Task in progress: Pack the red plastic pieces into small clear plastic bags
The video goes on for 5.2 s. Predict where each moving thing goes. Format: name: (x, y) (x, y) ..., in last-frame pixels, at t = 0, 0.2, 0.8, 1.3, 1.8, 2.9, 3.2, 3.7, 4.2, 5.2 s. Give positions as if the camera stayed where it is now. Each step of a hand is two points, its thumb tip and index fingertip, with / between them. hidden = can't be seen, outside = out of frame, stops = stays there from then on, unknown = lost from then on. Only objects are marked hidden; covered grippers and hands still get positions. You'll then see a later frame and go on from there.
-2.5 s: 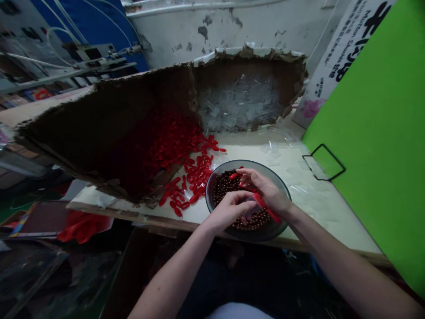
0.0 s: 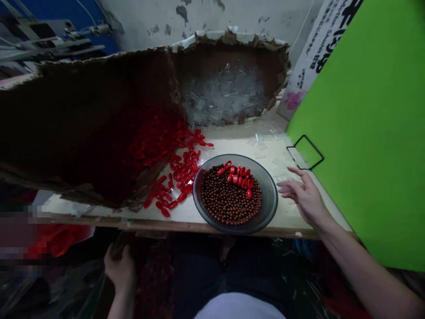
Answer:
small clear plastic container: (282, 187) (264, 184) hidden hidden (222, 186) (227, 185) (227, 189) (227, 190) (231, 192) (223, 192)
left hand: (132, 237)/(117, 235) (156, 210)/(146, 201) (199, 184)/(196, 173) (197, 185)/(195, 173) (198, 184)/(196, 172) (226, 189)/(229, 182) (228, 191)/(230, 186) (225, 186)/(230, 185) (230, 199)/(234, 191) (223, 202)/(225, 189)
right hand: (287, 179)/(285, 171) (268, 182)/(263, 175) (240, 209)/(245, 210) (217, 192)/(217, 195) (220, 194)/(218, 189) (231, 194)/(223, 177) (234, 192)/(226, 182) (236, 191)/(234, 183) (239, 194)/(240, 188) (239, 193)/(238, 190)

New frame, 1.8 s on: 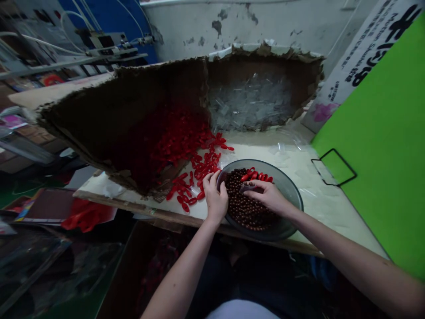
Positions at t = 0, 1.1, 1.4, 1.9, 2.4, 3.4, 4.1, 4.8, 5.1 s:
small clear plastic container: (246, 188) (255, 187) (255, 191) (255, 192) (259, 195) (251, 194) (250, 184) stops
left hand: (222, 183)/(221, 172) (255, 191)/(256, 185) (257, 193)/(257, 189) (254, 187)/(259, 187) (258, 201)/(261, 194) (250, 203)/(252, 191) (254, 192)/(252, 179) (250, 188)/(247, 180) (250, 188)/(247, 181)
right hand: (244, 195)/(241, 191) (258, 196)/(251, 179) (261, 195)/(253, 185) (265, 194)/(261, 186) (268, 198)/(267, 192) (268, 196)/(265, 193) (258, 186)/(253, 181) stops

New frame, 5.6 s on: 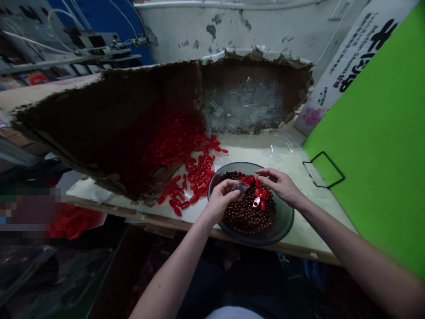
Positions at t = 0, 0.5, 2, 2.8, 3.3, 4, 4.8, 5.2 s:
small clear plastic container: (240, 190) (247, 193) (258, 209) (147, 238) hidden hidden hidden hidden
red plastic cap: (258, 183) (252, 187) (267, 209) (155, 232) hidden hidden hidden hidden
small clear plastic container: hidden hidden hidden hidden hidden hidden (230, 189) (240, 183)
left hand: (242, 192)/(240, 186) (248, 198)/(248, 192) (263, 199)/(261, 211) (157, 231)/(152, 234) unknown
right hand: (258, 179)/(256, 175) (250, 183)/(250, 187) (262, 168)/(242, 174) (300, 211)/(295, 206) (307, 203)/(303, 193) (253, 216)/(253, 216) (233, 189)/(233, 182) (254, 176)/(247, 173)

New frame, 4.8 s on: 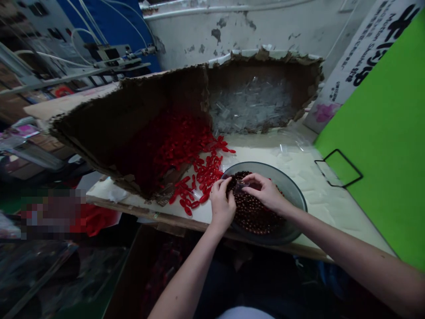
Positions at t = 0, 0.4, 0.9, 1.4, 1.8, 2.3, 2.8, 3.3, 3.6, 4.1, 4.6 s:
small clear plastic container: (240, 188) (251, 182) (251, 185) (259, 187) (256, 191) (253, 187) (253, 191) stops
left hand: (231, 191)/(233, 178) (255, 192)/(252, 179) (258, 196)/(253, 179) (264, 200)/(257, 180) (255, 194)/(252, 190) (251, 188)/(248, 185) (253, 190)/(253, 186) (253, 191)/(254, 186) (256, 193)/(258, 188) (252, 188)/(252, 184) (255, 193)/(257, 187)
right hand: (244, 188)/(243, 182) (265, 175)/(258, 172) (265, 209)/(263, 202) (266, 212)/(262, 202) (262, 201)/(263, 200) (272, 203)/(266, 201) (267, 183)/(260, 180) (265, 195)/(265, 192) (258, 195)/(259, 183) (256, 186)/(255, 180) (260, 190)/(258, 186)

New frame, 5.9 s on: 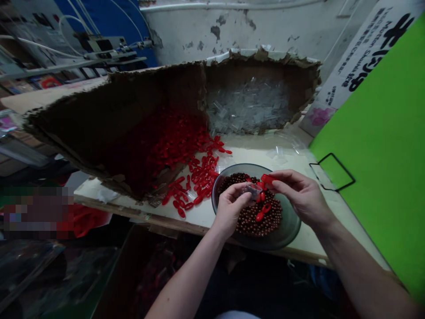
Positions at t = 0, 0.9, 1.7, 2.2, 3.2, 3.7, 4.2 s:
small clear plastic container: (252, 191) (249, 197) (252, 203) (247, 206) (261, 214) (187, 219) (226, 230)
red plastic cap: (267, 181) (268, 185) (265, 189) (254, 201) (270, 212) (192, 212) (227, 211)
left hand: (251, 194)/(250, 185) (255, 199)/(257, 192) (255, 206)/(258, 197) (251, 201)/(251, 196) (267, 199)/(265, 206) (195, 209)/(191, 214) (234, 213)/(239, 220)
right hand: (272, 184)/(269, 177) (261, 200)/(256, 187) (261, 207)/(262, 196) (257, 179)/(254, 180) (264, 182)/(246, 192) (336, 230)/(337, 232) (256, 217)/(247, 204)

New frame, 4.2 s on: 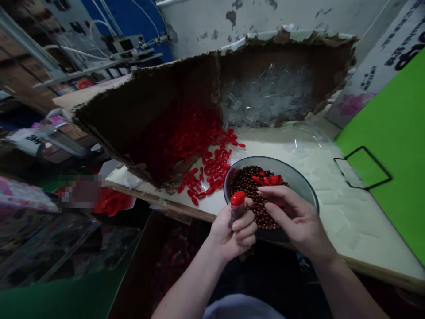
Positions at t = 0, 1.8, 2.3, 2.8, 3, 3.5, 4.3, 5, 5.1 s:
small clear plastic container: (236, 215) (158, 243) hidden hidden hidden hidden hidden hidden hidden
red plastic cap: (238, 198) (161, 238) hidden hidden hidden hidden hidden hidden hidden
small clear plastic container: hidden hidden hidden (256, 203) (254, 198) (249, 185) (259, 184) (259, 188) (259, 188)
left hand: (245, 201)/(249, 207) (164, 235)/(156, 232) (206, 190)/(198, 176) (231, 177)/(235, 167) (230, 178)/(235, 167) (230, 178)/(235, 167) (256, 182)/(260, 184) (259, 199)/(266, 189) (258, 199)/(266, 188)
right hand: (266, 205)/(259, 192) (342, 239)/(345, 226) unknown

